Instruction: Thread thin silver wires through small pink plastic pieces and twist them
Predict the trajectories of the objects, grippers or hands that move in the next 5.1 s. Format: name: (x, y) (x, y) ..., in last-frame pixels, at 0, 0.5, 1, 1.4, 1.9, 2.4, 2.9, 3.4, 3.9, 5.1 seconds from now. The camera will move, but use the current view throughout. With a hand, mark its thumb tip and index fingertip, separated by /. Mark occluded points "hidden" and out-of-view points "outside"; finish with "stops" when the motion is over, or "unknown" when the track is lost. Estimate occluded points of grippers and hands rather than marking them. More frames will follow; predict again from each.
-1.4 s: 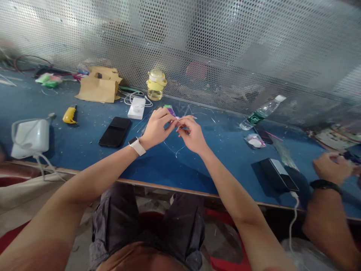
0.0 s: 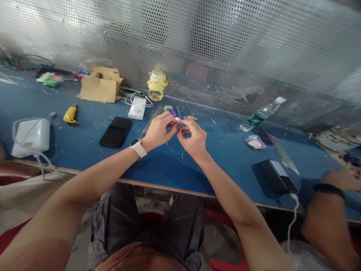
right hand: (180, 129)/(177, 122) (182, 126)/(177, 121) (181, 131)/(176, 125) (181, 131)/(177, 126) (180, 124)/(178, 127) (174, 128)/(179, 131) (177, 121)/(183, 131) (181, 116)/(182, 126) (180, 116)/(180, 125) (178, 124)/(191, 132)

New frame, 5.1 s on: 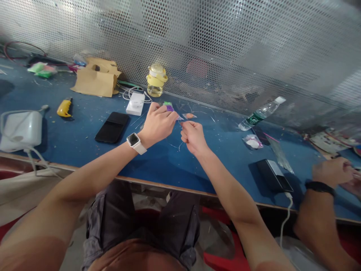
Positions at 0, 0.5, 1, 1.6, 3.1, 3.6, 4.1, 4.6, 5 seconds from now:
thin silver wire loop: (178, 129) (176, 129) (179, 129) (177, 129) (178, 122) (181, 124) (176, 124) (173, 124) (172, 124)
right hand: (177, 121)/(190, 130) (175, 119)/(177, 130) (178, 117)/(187, 133) (173, 122)/(182, 132) (181, 117)/(177, 125) (184, 115)/(180, 123) (180, 122)/(176, 129) (175, 120)/(173, 128) (181, 117)/(174, 123)

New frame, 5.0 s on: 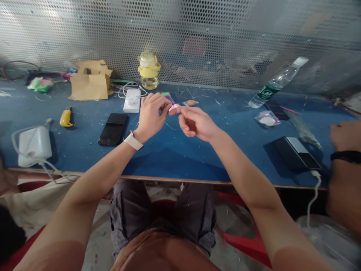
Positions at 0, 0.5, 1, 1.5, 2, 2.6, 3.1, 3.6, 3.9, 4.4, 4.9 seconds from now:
thin silver wire loop: (170, 116) (176, 116) (182, 115) (183, 117) (179, 117) (177, 117) (175, 117) (175, 118) (176, 121) (176, 122) (179, 119)
left hand: (169, 103)/(170, 110) (173, 110)/(173, 115) (179, 113)/(176, 118) (181, 115)/(179, 120) (175, 109)/(175, 114) (173, 110)/(176, 110) (174, 107)/(174, 110) (177, 107)/(172, 115) (176, 108)/(173, 116) (178, 109)/(179, 110) (184, 138)/(190, 106)
right hand: (177, 107)/(171, 115) (184, 118)/(177, 115) (182, 109)/(180, 106) (181, 108)/(177, 115) (173, 125)/(177, 117) (174, 121)/(178, 123) (169, 125)/(173, 123) (175, 121)/(176, 123) (178, 113)/(175, 124) (179, 113)/(177, 123) (184, 108)/(182, 119)

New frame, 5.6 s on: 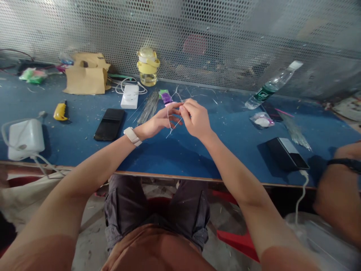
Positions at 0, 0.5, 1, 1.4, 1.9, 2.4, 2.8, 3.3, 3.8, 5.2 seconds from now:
thin silver wire loop: (176, 114) (176, 117) (180, 115) (181, 116) (178, 116) (175, 121) (174, 121) (178, 121) (172, 118) (171, 121)
left hand: (172, 128)/(185, 107) (179, 110)/(183, 111) (177, 127)/(185, 105) (177, 129)/(185, 105) (179, 113)/(181, 105) (178, 105)/(174, 112) (179, 103)/(174, 114) (181, 108)/(178, 115) (174, 98)/(171, 108) (176, 100)/(170, 110)
right hand: (182, 105)/(180, 117) (177, 110)/(176, 117) (184, 100)/(181, 116) (192, 93)/(185, 112) (181, 106)/(177, 111) (177, 113)/(174, 115) (178, 109)/(175, 116) (182, 96)/(180, 110) (170, 108)/(177, 113) (171, 117)/(172, 117)

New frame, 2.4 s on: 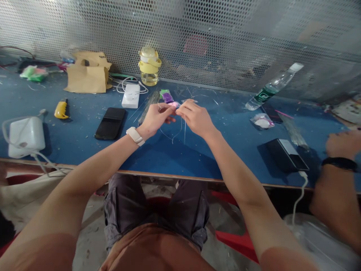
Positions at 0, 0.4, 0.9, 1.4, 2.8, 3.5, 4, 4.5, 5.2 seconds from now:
thin silver wire loop: (176, 120) (175, 121) (179, 120) (173, 117) (172, 120) (170, 121) (169, 119) (168, 119) (174, 119)
left hand: (179, 105)/(175, 111) (180, 103)/(175, 114) (182, 107)/(179, 115) (175, 98)/(172, 108) (178, 100)/(172, 110) (173, 107)/(170, 113) (170, 106)/(170, 112) (169, 108)/(169, 111) (173, 109)/(172, 114)
right hand: (178, 113)/(175, 115) (180, 109)/(176, 116) (184, 96)/(182, 110) (171, 108)/(178, 112) (172, 117)/(173, 117) (170, 116)/(172, 113) (172, 114)/(169, 116) (166, 130)/(165, 111) (183, 100)/(176, 109)

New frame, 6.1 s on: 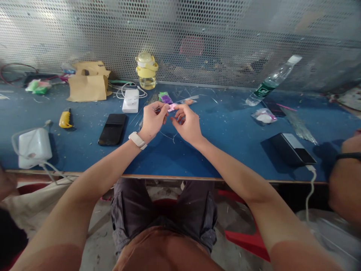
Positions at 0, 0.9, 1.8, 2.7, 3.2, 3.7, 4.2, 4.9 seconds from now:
left hand: (170, 104)/(168, 112) (175, 106)/(170, 114) (173, 103)/(169, 111) (176, 109)/(174, 116) (170, 99)/(169, 109) (173, 101)/(169, 112) (176, 108)/(173, 116) (173, 110)/(173, 114)
right hand: (168, 116)/(172, 112) (168, 119)/(177, 111) (165, 137)/(166, 110) (170, 118)/(172, 112) (176, 115)/(172, 103) (173, 114)/(169, 110) (170, 119)/(175, 120) (166, 126)/(172, 124)

